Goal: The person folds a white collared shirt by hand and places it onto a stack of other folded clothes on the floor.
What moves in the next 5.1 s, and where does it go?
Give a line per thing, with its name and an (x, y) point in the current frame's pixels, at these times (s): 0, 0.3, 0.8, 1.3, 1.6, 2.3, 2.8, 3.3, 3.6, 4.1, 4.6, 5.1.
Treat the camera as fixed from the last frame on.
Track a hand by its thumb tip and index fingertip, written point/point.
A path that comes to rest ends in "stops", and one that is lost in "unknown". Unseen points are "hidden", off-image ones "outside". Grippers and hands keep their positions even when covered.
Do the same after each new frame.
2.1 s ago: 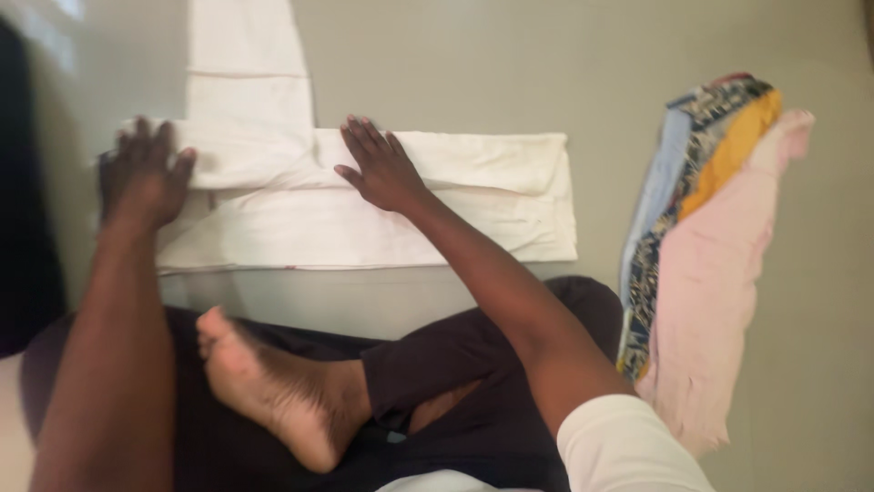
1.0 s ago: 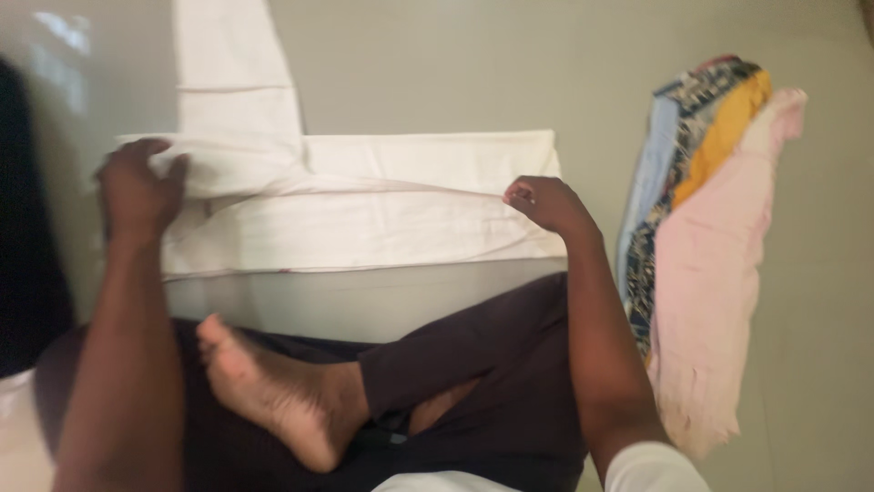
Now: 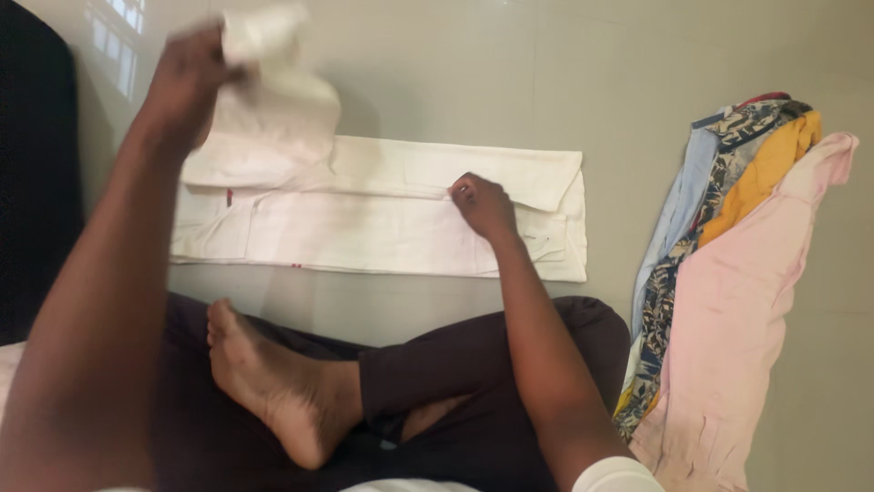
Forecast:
white collared shirt: (371, 202) (371, 211) (358, 215) (374, 210) (367, 209) (357, 202) (352, 207) (355, 205) (350, 205) (352, 206) (354, 190) (354, 190)
left hand: (250, 80)/(256, 70) (195, 232)/(205, 230) (208, 165)/(195, 182) (197, 162)/(194, 166) (198, 156)/(191, 163) (174, 129)/(161, 126) (167, 139)/(137, 111) (179, 144)/(149, 106) (157, 141)/(138, 108) (277, 164)/(262, 131) (291, 172)/(265, 125) (291, 175)/(263, 125)
right hand: (455, 190)/(457, 191) (512, 184)/(511, 182) (569, 205)/(572, 216) (574, 180)/(577, 182) (562, 184)/(564, 179) (561, 189)/(562, 187) (566, 179)/(578, 168) (566, 186)/(591, 159) (572, 185)/(575, 166) (326, 173)/(332, 143) (330, 182)/(341, 140) (510, 160)/(535, 126)

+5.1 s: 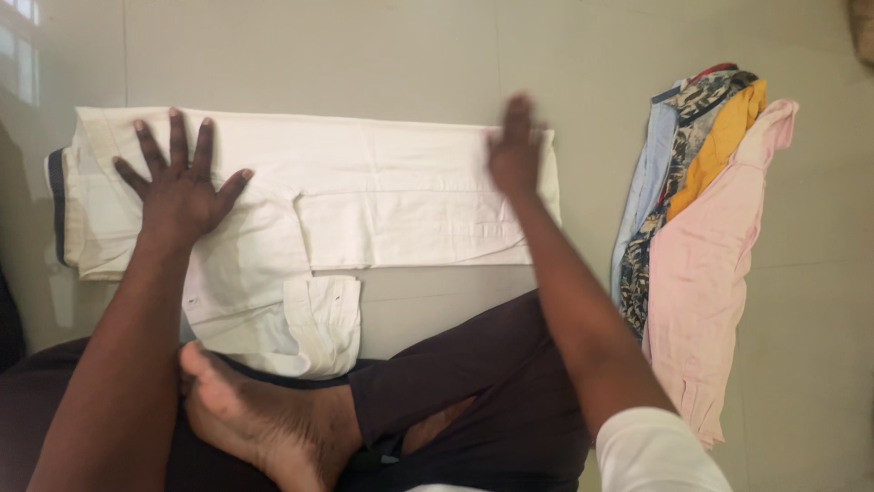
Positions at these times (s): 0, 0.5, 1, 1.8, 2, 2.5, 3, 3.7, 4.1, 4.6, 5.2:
white collared shirt: (314, 193) (314, 193) (314, 193) (314, 193) (314, 193) (314, 193) (314, 193) (329, 198) (328, 217) (329, 206) (319, 183)
left hand: (248, 176)/(207, 123) (250, 175)/(207, 122) (319, 188)/(301, 133) (214, 158)/(156, 105) (212, 160)/(154, 108) (213, 158)/(153, 108) (216, 159)/(161, 112) (102, 238)/(96, 232) (135, 226)/(119, 226) (128, 192)/(105, 185) (121, 132)/(120, 122)
right hand: (479, 139)/(501, 102) (525, 142)/(540, 110) (412, 170)/(410, 131) (284, 164)/(287, 118) (373, 147)/(381, 104) (526, 126)/(551, 100) (507, 147)/(524, 115) (333, 312)/(292, 309) (357, 320)/(340, 317) (413, 310)/(402, 275) (511, 147)/(518, 123)

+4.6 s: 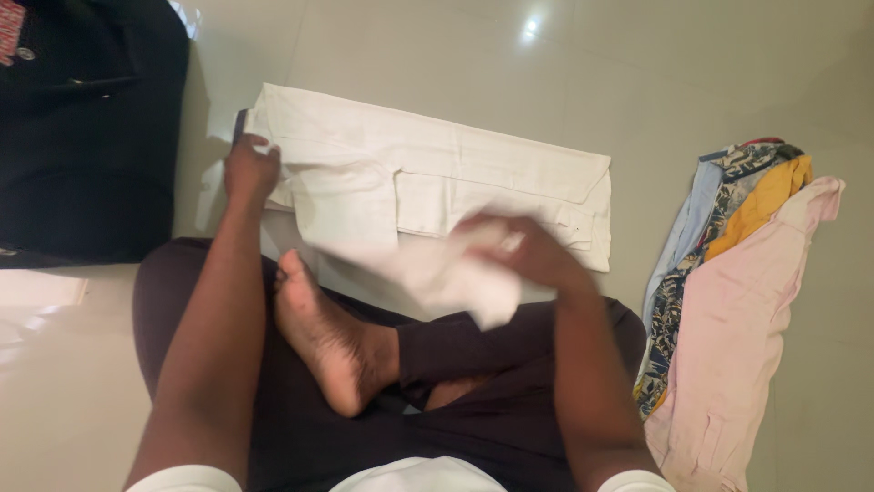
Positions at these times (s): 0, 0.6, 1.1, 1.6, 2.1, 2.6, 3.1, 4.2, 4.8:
white collared shirt: (423, 178) (410, 174) (414, 179) (411, 181) (406, 185) (411, 174) (405, 175) (404, 175) (428, 165)
left hand: (277, 150)/(263, 143) (283, 112)/(285, 105) (287, 123)/(280, 119) (276, 126)/(268, 118) (398, 203)/(400, 179) (399, 192)/(426, 171) (406, 207)/(424, 176) (405, 209)/(406, 205) (391, 150)/(382, 112)
right hand: (476, 252)/(473, 225) (570, 180)/(579, 163) (587, 183)/(588, 174) (576, 195)/(581, 179) (585, 191)/(587, 176) (589, 192)/(594, 176) (591, 192)/(594, 177) (590, 201)/(599, 195) (510, 165)/(528, 137)

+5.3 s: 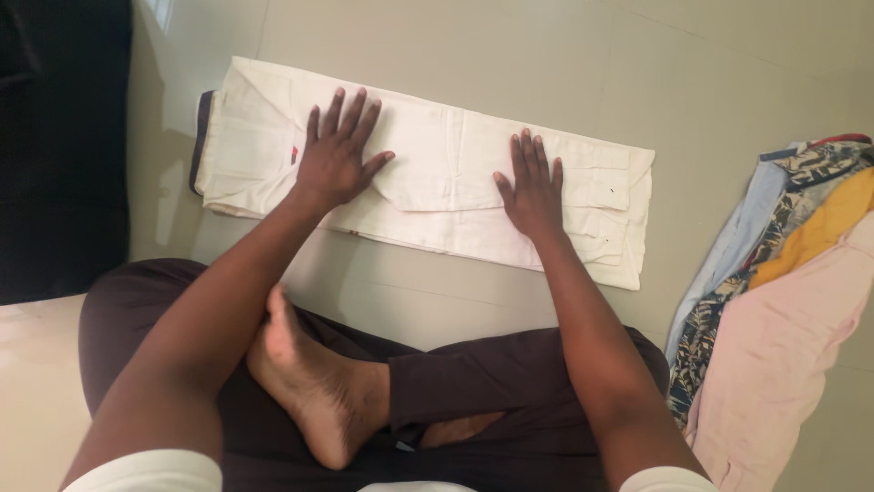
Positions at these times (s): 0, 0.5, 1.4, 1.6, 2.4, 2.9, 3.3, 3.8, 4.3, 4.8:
left hand: (380, 151)/(361, 98) (239, 81)/(226, 57) (211, 89)/(221, 74) (216, 88)/(223, 72) (301, 101)/(294, 85) (283, 101)/(244, 57) (345, 173)/(352, 147) (335, 170)/(341, 163) (335, 142)/(315, 94) (369, 163)/(349, 112)
right hand: (500, 174)/(519, 136) (498, 176)/(512, 142) (625, 161)/(634, 166) (630, 161)/(637, 166) (627, 155)/(641, 145) (527, 163)/(553, 130) (390, 228)/(386, 207) (405, 217)/(398, 207) (388, 237)/(376, 198) (388, 237)/(377, 197)

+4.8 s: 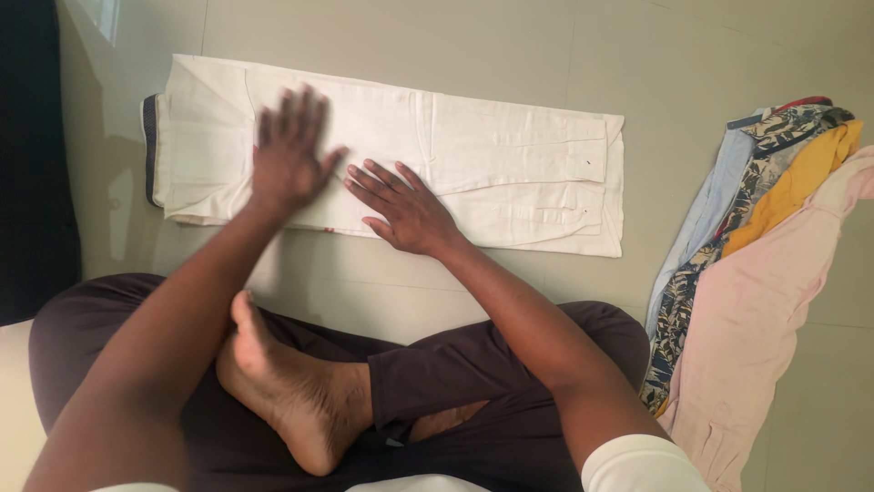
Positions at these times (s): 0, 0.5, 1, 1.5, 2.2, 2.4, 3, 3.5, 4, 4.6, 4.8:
left hand: (338, 146)/(312, 93) (317, 126)/(276, 74) (318, 127)/(277, 75) (317, 128)/(277, 76) (318, 128)/(276, 73) (319, 126)/(278, 73) (325, 132)/(286, 78) (412, 170)/(390, 115) (451, 202)/(434, 154) (465, 208)/(446, 152) (464, 208)/(446, 151)
right hand: (365, 222)/(348, 182) (418, 152)/(431, 110) (556, 134)/(571, 110) (574, 132)/(606, 105) (473, 155)/(488, 112) (505, 142)/(524, 103) (514, 181)/(531, 141) (642, 192)/(638, 191) (599, 176)/(618, 179) (590, 173)/(613, 163) (594, 176)/(604, 165)

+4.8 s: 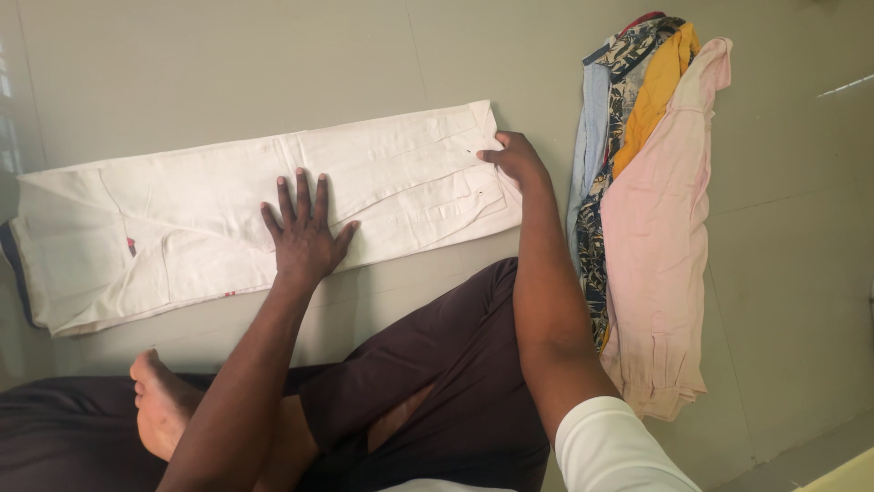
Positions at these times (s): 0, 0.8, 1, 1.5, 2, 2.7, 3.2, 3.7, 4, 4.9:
white collared shirt: (270, 212) (224, 214) (224, 212) (224, 214) (216, 209) (224, 218) (220, 220) stops
left hand: (356, 224)/(320, 176) (277, 175)/(309, 176) (278, 178)/(293, 180) (280, 191)/(287, 189) (279, 197)/(277, 182) (270, 184)/(296, 182) (285, 182)/(305, 178) (287, 183)/(295, 179) (283, 182)/(286, 171) (294, 184)/(273, 147)
right hand: (480, 156)/(489, 143) (392, 130)/(388, 130) (413, 145)/(412, 142) (352, 154)/(364, 117) (352, 154)/(359, 118) (353, 158)/(361, 129) (346, 190)/(343, 155) (344, 187)/(344, 152) (343, 191)/(343, 155) (343, 162)/(338, 127)

